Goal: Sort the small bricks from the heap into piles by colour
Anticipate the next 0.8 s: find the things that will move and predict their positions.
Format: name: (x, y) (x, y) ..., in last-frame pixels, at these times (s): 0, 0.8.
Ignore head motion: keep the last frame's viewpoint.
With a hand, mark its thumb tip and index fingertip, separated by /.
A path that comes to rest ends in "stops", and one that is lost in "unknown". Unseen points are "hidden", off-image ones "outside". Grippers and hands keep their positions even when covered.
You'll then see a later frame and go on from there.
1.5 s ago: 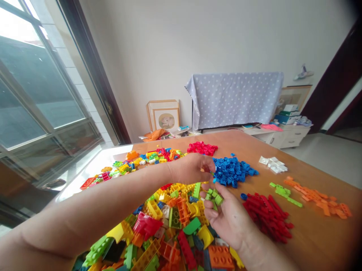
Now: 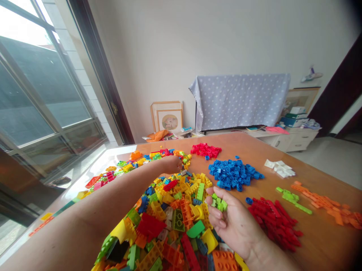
left hand: (178, 171)/(180, 172) (200, 177)/(201, 179)

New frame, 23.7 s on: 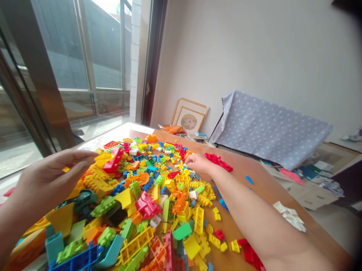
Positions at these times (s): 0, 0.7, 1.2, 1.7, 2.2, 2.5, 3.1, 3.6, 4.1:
left hand: (93, 161)/(93, 159) (96, 163)/(102, 161) (93, 162)/(99, 163) stops
right hand: (188, 167)/(186, 166) (178, 161)/(175, 161) (161, 162)/(160, 161) (152, 161)/(153, 160) (168, 148)/(168, 148) (171, 154)/(174, 153) (167, 160)/(170, 159) (169, 155)/(170, 153) (166, 161)/(166, 160)

